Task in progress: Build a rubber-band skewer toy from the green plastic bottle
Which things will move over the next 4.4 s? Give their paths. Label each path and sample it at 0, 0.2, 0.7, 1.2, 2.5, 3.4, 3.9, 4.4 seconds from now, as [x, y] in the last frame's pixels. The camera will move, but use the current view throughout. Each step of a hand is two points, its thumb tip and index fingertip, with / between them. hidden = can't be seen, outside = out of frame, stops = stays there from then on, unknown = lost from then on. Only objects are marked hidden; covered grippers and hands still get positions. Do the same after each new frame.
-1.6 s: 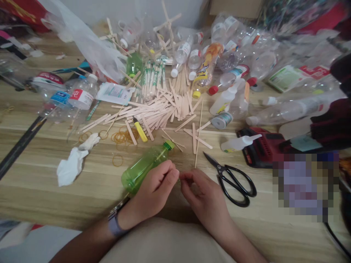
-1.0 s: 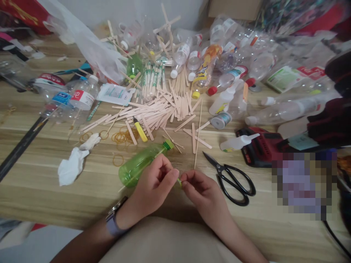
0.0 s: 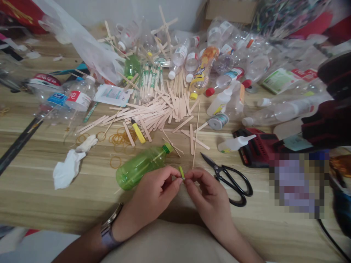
left hand: [178, 178]/[181, 181] [177, 178]/[179, 184] [179, 179]/[179, 185] [176, 183]/[179, 196] [175, 181]/[174, 171] [175, 180]/[180, 182] stops

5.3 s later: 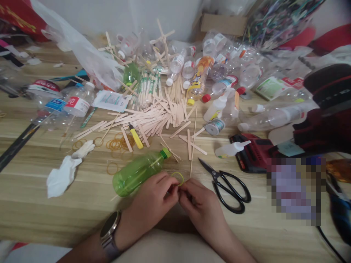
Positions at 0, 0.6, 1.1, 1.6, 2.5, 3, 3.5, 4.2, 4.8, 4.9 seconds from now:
green plastic cap ring: [177, 179] [177, 180] [178, 179] [178, 179] [178, 179] [178, 179] [177, 178] [178, 185] [178, 194] [177, 194]
left hand: [170, 186]/[178, 189] [171, 188]/[177, 192] [173, 187]/[178, 191] [173, 187]/[179, 192] [174, 187]/[179, 191] [173, 187]/[179, 192] [174, 186]/[178, 178] [171, 186]/[175, 196] [172, 196]/[171, 208] [173, 195]/[171, 209]
right hand: [182, 190]/[179, 202] [183, 193]/[181, 206] [184, 193]/[182, 207] [184, 193]/[182, 205] [184, 192]/[182, 205] [184, 193]/[181, 205] [183, 188]/[176, 193] [180, 194]/[180, 199] [179, 205]/[182, 213] [178, 207]/[181, 214]

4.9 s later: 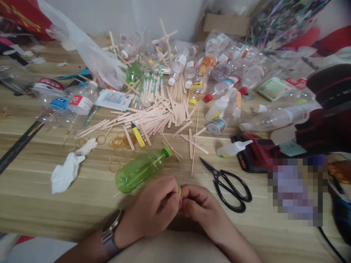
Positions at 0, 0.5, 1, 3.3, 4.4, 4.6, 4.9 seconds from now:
green plastic bottle with skewer: [141, 170] [141, 170] [144, 177] [171, 168] stops
yellow rubber band: hidden hidden hidden [120, 146] [171, 207] [174, 230] [170, 209]
left hand: [175, 192]/[172, 206] [177, 187]/[173, 207] [179, 183]/[174, 207] [119, 141]/[124, 144] [162, 202]/[163, 211] [166, 221]/[168, 231] [161, 211]/[166, 211]
right hand: [179, 204]/[183, 211] [179, 205]/[179, 212] [177, 206]/[176, 214] [186, 204]/[162, 194] [181, 224]/[178, 234] [173, 242]/[170, 250] [175, 219]/[172, 215]

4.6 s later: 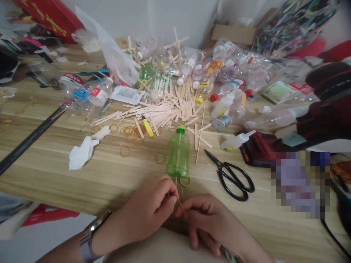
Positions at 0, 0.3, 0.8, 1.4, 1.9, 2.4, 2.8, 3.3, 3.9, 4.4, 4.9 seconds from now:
green plastic bottle with skewer: [179, 153] [179, 153] [179, 153] [180, 151] [185, 149] [183, 148] [193, 151] [188, 150] [185, 151] [182, 157] [178, 154]
yellow rubber band: [180, 205] [176, 190] [178, 190] [181, 182] [174, 184] [174, 178] [183, 183] [184, 187] [183, 190] [191, 190] [179, 195]
left hand: [173, 197]/[175, 206] [168, 191]/[172, 192] [173, 191]/[176, 191] [170, 188]/[174, 193] [164, 183]/[168, 186] [165, 176]/[165, 188] [186, 183]/[174, 197] [190, 186]/[182, 194] [188, 185]/[178, 190] [179, 186]/[172, 197] [178, 184]/[176, 196]
right hand: [179, 215]/[176, 223] [182, 195]/[178, 197] [178, 183]/[175, 196] [174, 178]/[176, 193] [180, 179]/[179, 185] [181, 182]/[181, 189] [183, 183]/[179, 195] [181, 188]/[178, 195] [184, 188]/[188, 200] [216, 187]/[221, 211] [170, 207]/[166, 197]

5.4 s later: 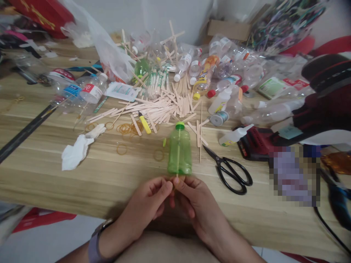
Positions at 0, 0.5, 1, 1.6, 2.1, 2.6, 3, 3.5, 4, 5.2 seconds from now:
green plastic bottle with skewer: [180, 150] [183, 150] [185, 150] [180, 152] [170, 150] [162, 149] [165, 151] [167, 151] [172, 152] [178, 146]
yellow rubber band: [175, 180] [170, 179] [174, 187] [177, 184] [175, 183] [176, 184] [177, 182] [174, 200] [172, 191] [168, 175]
left hand: [176, 179]/[170, 197] [158, 180]/[162, 182] [173, 191]/[164, 203] [183, 186]/[181, 197] [182, 190]/[175, 191] [175, 184]/[170, 191] [176, 187]/[169, 193] [173, 190]/[166, 201] [175, 187]/[170, 197] [155, 177]/[161, 178]
right hand: [172, 175]/[172, 191] [176, 180]/[177, 188] [174, 185]/[174, 192] [175, 185]/[171, 194] [174, 185]/[179, 195] [188, 181]/[188, 192] [193, 178]/[193, 185] [177, 211]/[184, 219] [166, 201]/[161, 196] [170, 178]/[171, 185]

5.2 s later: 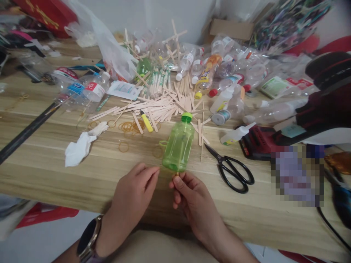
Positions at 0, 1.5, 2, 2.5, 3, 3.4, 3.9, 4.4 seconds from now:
green plastic bottle with skewer: [179, 144] [163, 141] [167, 142] [173, 145] [180, 143] [181, 142] [169, 144] [176, 145]
yellow rubber band: [169, 172] [173, 181] [178, 192] [172, 180] [174, 174] [172, 172] [163, 177] [171, 178]
left hand: [157, 174]/[162, 175] [180, 184]/[173, 188] [177, 185]/[170, 192] [175, 179]/[170, 191] [171, 183]/[168, 192] [157, 176]/[167, 173] [162, 174]/[157, 185] [179, 184]/[177, 191]
right hand: [171, 175]/[173, 182] [173, 184]/[172, 187] [178, 193]/[190, 215] [166, 186]/[166, 191] [172, 174]/[171, 182] [172, 172]/[173, 183] [166, 180]/[165, 188] [170, 178]/[167, 191]

